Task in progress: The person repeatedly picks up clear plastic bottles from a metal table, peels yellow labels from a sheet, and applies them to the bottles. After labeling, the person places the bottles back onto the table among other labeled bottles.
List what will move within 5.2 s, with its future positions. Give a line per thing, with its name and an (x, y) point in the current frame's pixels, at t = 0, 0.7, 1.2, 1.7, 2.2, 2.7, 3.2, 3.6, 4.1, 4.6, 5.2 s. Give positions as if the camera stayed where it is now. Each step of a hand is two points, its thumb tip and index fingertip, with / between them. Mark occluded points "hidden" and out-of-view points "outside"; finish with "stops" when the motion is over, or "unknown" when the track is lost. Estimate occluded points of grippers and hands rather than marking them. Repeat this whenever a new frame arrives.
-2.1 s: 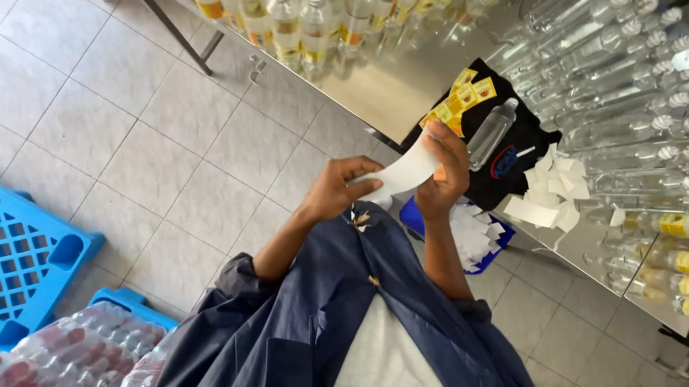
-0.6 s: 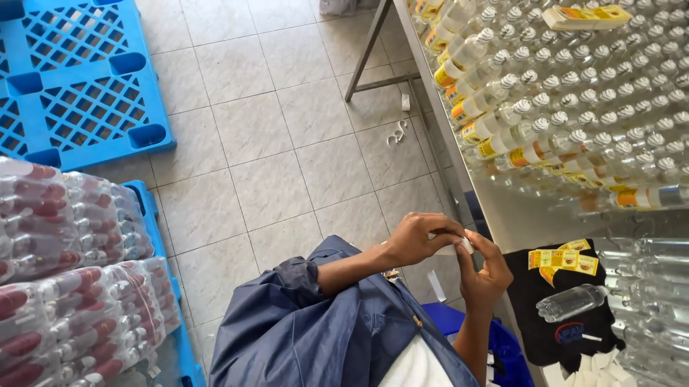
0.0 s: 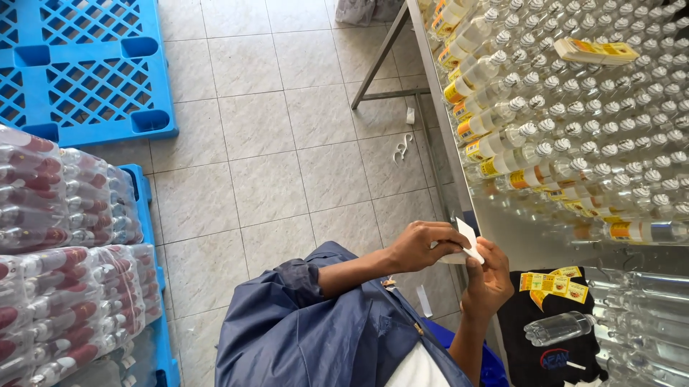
yellow label with white underside: (465, 243) (457, 243) (444, 251) (455, 229) (461, 227) (483, 246) (493, 250) (491, 242) (483, 231) (492, 255) (486, 302)
white label backing paper: (465, 243) (459, 241) (450, 246) (455, 229) (461, 227) (483, 244) (494, 248) (492, 240) (483, 231) (492, 255) (540, 309)
left hand: (464, 247)/(471, 242) (461, 242)/(473, 225) (458, 226)/(466, 223) (450, 211)/(456, 204) (450, 211)/(458, 192) (476, 250)/(489, 228) (480, 254)/(493, 242) (481, 246)/(492, 240) (476, 236)/(489, 233) (486, 256)/(508, 254) (499, 293)/(535, 300)
right hand: (473, 255)/(483, 245) (459, 254)/(482, 237) (453, 253)/(476, 227) (457, 243)/(464, 234) (469, 246)/(470, 236) (486, 259)/(487, 251) (493, 257)/(496, 256) (490, 248)/(499, 240) (479, 243)/(485, 239) (497, 266)/(500, 261) (557, 321)/(560, 319)

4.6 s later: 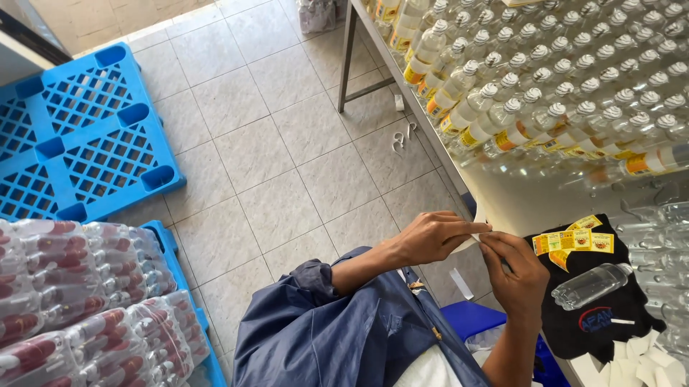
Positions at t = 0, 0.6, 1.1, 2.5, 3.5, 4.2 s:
yellow label with white underside: (474, 232) (487, 279) (572, 312) (654, 305) (676, 343) outside
white label backing paper: (474, 232) (546, 275) (631, 326) (685, 375) hidden hidden
left hand: (469, 234)/(489, 227) (494, 268)/(531, 268) (576, 303)/(611, 320) (634, 297)/(660, 298) (684, 343)/(680, 339) outside
right hand: (481, 242)/(482, 236) (570, 282)/(576, 279) (666, 349)/(683, 354) (675, 377)/outside outside outside

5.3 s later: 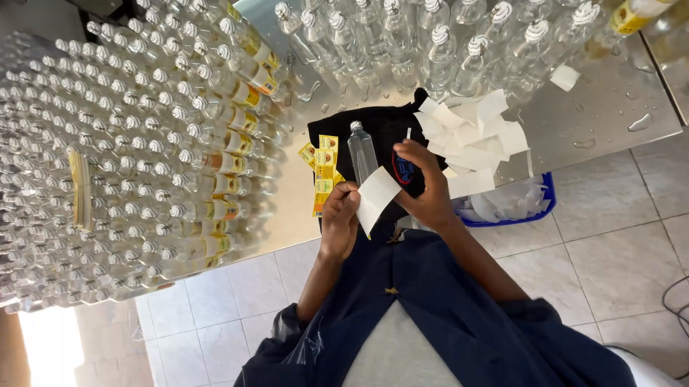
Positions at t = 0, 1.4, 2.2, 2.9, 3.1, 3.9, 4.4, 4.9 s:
yellow label with white underside: (376, 198) (374, 200) (370, 183) (370, 183) (371, 184) (400, 178) (407, 175) (374, 177)
left hand: (351, 194)/(356, 192) (373, 177)/(360, 156) (333, 189)/(333, 189) (332, 189)/(331, 190) (333, 189)/(332, 190) (372, 183)/(369, 184) (403, 189)/(386, 165) (367, 190)/(356, 169)
right hand: (390, 184)/(396, 156) (371, 185)/(367, 161) (399, 171)/(406, 160) (396, 171)/(404, 162) (395, 171)/(404, 163) (425, 166)/(432, 160) (424, 166)/(429, 159) (422, 161)/(429, 153)

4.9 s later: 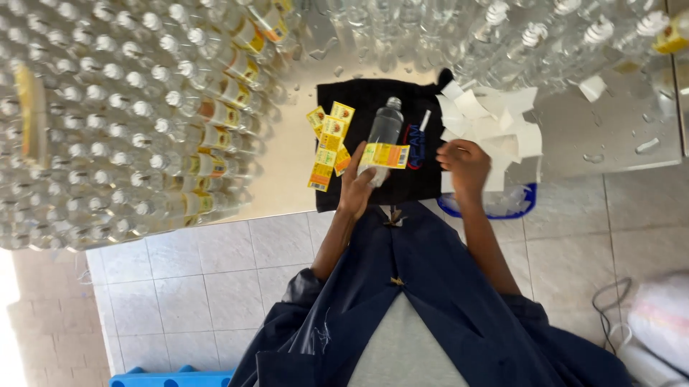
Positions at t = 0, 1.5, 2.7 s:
clear plastic bottle: (382, 142) (311, 204) hidden
yellow label with white underside: (384, 156) (366, 202) hidden
left hand: (376, 168)/(365, 143) (389, 220)/(372, 189) (273, 214)/(278, 206)
right hand: (437, 148)/(446, 140) (334, 157)/(336, 139) (205, 203)/(196, 181)

